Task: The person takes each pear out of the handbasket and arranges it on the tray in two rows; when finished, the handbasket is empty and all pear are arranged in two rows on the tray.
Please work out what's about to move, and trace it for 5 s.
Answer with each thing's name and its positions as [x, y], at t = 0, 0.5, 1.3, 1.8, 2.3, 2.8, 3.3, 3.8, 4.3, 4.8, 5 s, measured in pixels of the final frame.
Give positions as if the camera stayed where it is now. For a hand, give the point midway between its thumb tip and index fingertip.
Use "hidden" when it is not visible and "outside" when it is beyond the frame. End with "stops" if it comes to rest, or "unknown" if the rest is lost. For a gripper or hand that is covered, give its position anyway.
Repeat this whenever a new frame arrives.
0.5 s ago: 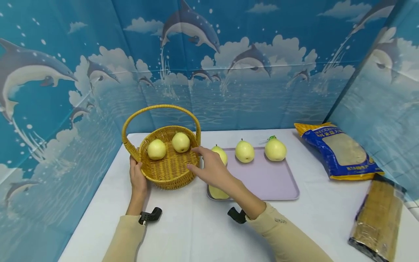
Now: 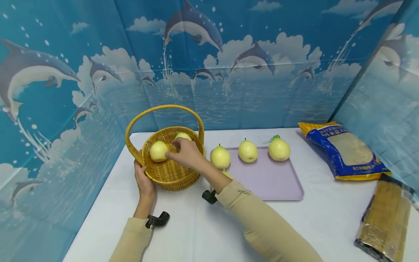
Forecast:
pale yellow pear: [158, 151] [158, 151] [157, 153] [161, 158] [172, 156] [196, 156] [223, 158] [248, 171] [253, 184] stops
right hand: [176, 148] [165, 142] [164, 150] [167, 155] [179, 153] [203, 154] [233, 157] [257, 169] [260, 182] [262, 178] [263, 175]

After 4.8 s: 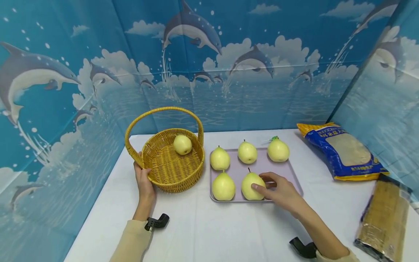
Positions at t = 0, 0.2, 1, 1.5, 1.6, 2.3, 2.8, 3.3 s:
right hand: [262, 180] [263, 177] [249, 160] [218, 145] [210, 143] [184, 138] [182, 140] [183, 145]

